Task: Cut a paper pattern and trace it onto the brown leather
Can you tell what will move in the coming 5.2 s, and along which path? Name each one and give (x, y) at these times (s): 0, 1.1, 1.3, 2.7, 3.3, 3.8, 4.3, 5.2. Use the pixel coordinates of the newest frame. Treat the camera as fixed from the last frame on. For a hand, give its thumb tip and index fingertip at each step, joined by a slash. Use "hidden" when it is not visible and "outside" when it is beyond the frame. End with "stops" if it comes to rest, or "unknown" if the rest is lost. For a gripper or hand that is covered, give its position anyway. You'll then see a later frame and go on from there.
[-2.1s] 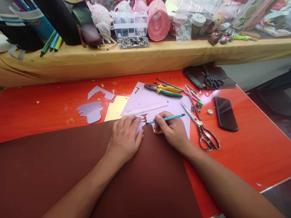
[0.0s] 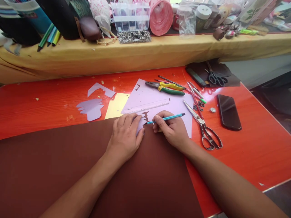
blue pen: (165, 119) (168, 116) (168, 117) (168, 117) (166, 118) (168, 117) (167, 119) (166, 127)
right hand: (154, 115)/(154, 124) (156, 113)/(156, 120) (157, 112)/(156, 120) (156, 113)/(156, 121) (155, 114)/(155, 122) (157, 112)/(157, 121) (155, 115)/(155, 123) (155, 121)/(155, 129)

